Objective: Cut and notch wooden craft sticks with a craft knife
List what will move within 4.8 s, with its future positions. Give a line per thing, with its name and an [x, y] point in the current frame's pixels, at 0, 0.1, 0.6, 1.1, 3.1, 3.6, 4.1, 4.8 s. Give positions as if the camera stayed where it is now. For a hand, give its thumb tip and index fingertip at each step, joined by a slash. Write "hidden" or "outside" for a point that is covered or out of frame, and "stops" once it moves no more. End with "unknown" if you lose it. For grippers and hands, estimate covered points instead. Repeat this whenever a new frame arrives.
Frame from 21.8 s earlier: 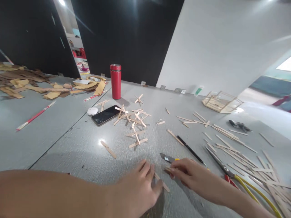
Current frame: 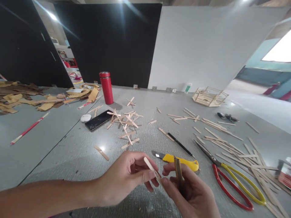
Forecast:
wooden craft stick: [155, 173] [157, 177] [157, 184] [157, 188] [160, 189] [155, 174] [151, 169] [142, 161]
slim metal craft knife: [180, 177] [180, 180] [178, 190] [171, 191] hidden [175, 177] [173, 174] [172, 170]
left hand: [162, 174]/[161, 175] [163, 175]/[161, 178] [163, 176]/[161, 175] [164, 179]/[162, 178] [168, 178]/[162, 185] [159, 165]/[155, 176] [152, 160]/[153, 156] [141, 173]/[143, 176]
right hand: [162, 174]/[162, 173] [162, 176]/[164, 170] [165, 180]/[169, 163] [163, 182]/[166, 159] unknown

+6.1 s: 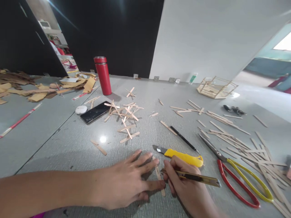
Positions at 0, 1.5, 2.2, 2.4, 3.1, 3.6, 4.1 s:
wooden craft stick: [159, 177] [160, 178] [159, 177] [158, 177] [156, 177] [153, 154] [154, 151]
slim metal craft knife: [192, 177] [186, 177] [182, 174] [181, 180] [191, 181] [163, 182] [163, 182]
left hand: [151, 198]/[168, 185] [150, 194]/[166, 178] [155, 205]/[169, 183] [152, 204]/[168, 181] [145, 180]/[150, 173] [156, 155]/[154, 164] [155, 145]/[154, 160]
right hand: [163, 160]/[168, 178] [160, 158]/[167, 175] [158, 159]/[164, 174] [158, 162]/[161, 174] [163, 160]/[169, 179] [174, 165]/[164, 149] [157, 138]/[157, 149]

